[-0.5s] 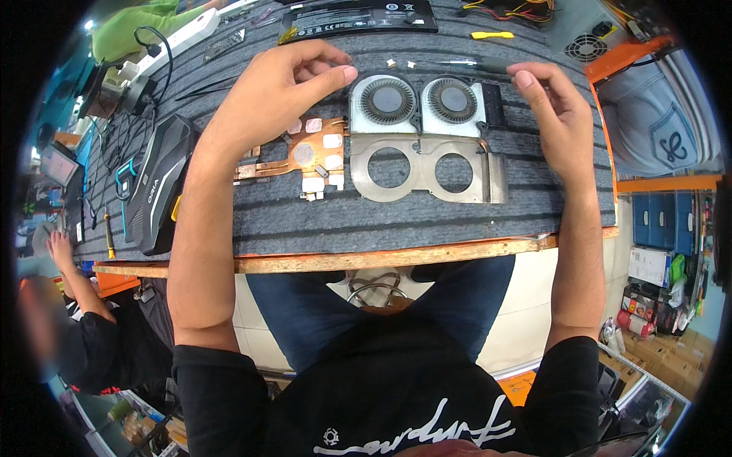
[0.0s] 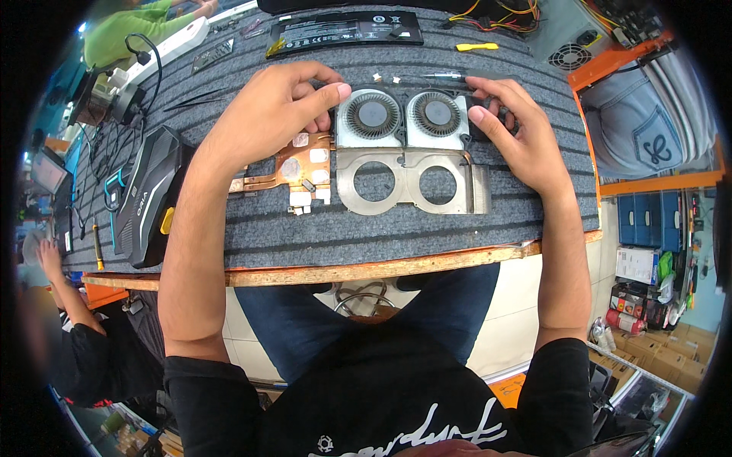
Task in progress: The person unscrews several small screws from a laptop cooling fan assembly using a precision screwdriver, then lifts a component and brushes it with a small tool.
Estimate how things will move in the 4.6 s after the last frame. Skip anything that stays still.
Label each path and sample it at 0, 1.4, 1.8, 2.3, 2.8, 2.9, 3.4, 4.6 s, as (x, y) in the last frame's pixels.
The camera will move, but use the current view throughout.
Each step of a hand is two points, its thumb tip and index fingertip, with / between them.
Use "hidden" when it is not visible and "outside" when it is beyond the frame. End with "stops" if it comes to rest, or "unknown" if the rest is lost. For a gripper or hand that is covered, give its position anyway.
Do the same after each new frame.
black tweezers: (198, 99) (198, 99) (198, 99) (331, 114) (529, 187) (507, 188) (496, 198) (487, 202)
left hand: (346, 92)/(337, 90) (157, 157)/(136, 121) (187, 255)/(152, 206) (186, 243)/(145, 206) (227, 121)/(215, 80) (261, 89)/(255, 59) (279, 101)/(280, 86) (282, 107)/(282, 92)
right hand: (477, 108)/(475, 85) (506, 100)/(495, 79) (293, 267)/(282, 252) (215, 85)/(223, 79) (527, 189)/(530, 166) (498, 188)/(505, 171) (476, 189)/(490, 180) (470, 194)/(482, 187)

